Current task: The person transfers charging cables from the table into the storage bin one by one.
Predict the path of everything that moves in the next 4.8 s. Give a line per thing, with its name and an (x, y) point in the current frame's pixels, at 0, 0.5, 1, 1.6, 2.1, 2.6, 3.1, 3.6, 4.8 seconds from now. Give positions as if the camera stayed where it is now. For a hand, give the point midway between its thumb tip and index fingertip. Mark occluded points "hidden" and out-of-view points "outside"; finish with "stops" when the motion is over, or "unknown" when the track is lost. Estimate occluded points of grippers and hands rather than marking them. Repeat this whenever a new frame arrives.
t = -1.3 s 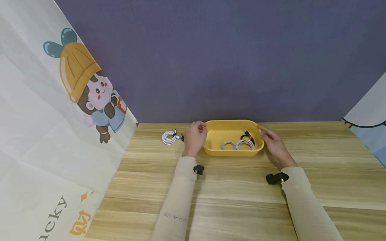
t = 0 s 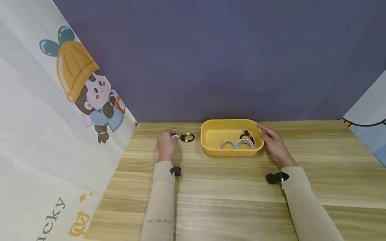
left hand: (176, 135) (173, 137) (171, 139) stops

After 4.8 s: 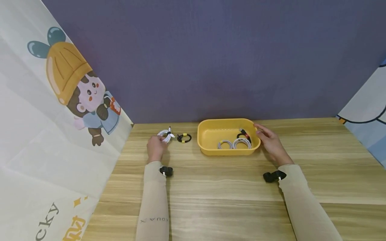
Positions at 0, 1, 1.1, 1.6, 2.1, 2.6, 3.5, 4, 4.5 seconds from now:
white coiled cable with black strap: (165, 135) (164, 133) (163, 132) (164, 130) (165, 129) (168, 127) (174, 126) (176, 126) (178, 126)
left hand: (165, 142) (164, 139) (164, 138) (164, 136) (166, 134) (169, 133) (176, 132) (177, 132) (179, 132)

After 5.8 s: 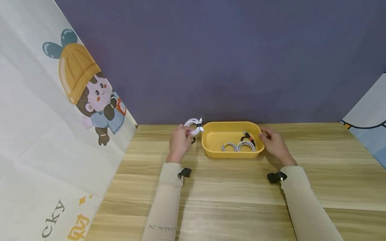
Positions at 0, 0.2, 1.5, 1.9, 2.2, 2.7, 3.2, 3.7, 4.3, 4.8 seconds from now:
white coiled cable with black strap: (194, 127) (194, 126) (200, 127) (202, 128) (204, 129) (207, 130) (210, 131) (212, 132) stops
left hand: (195, 133) (195, 134) (201, 135) (203, 136) (205, 136) (208, 137) (211, 138) (214, 139) stops

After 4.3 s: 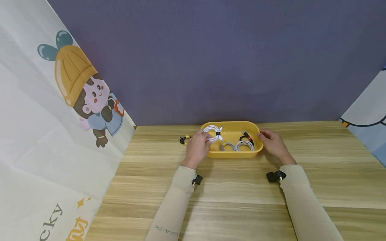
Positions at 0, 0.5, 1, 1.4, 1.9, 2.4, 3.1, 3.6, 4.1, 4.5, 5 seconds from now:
white coiled cable with black strap: (212, 133) (212, 134) (213, 135) (213, 136) (214, 137) (215, 138) (215, 140) (214, 141) stops
left hand: (213, 141) (214, 142) (214, 142) (214, 143) (215, 143) (216, 144) (218, 145) stops

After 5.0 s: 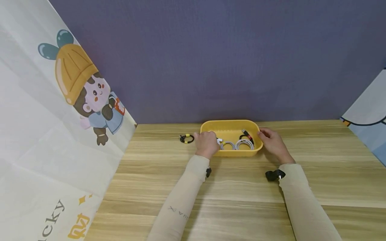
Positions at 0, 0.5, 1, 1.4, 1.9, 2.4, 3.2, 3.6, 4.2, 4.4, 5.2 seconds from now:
left hand: (217, 146) (218, 146) (217, 147) (217, 147) (219, 138) (205, 131) (192, 140) (190, 142) (190, 145) stops

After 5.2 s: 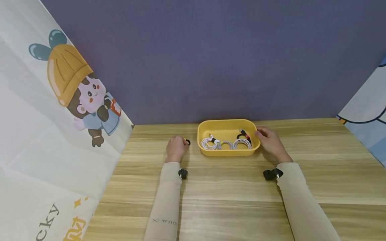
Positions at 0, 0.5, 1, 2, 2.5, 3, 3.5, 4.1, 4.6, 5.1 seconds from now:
black coiled cable with yellow strap: (185, 142) (185, 140) (185, 139) (185, 135) (185, 134) (182, 136) (183, 135) (183, 133) stops
left hand: (189, 146) (189, 145) (190, 143) (190, 139) (191, 138) (190, 138) (190, 137) stops

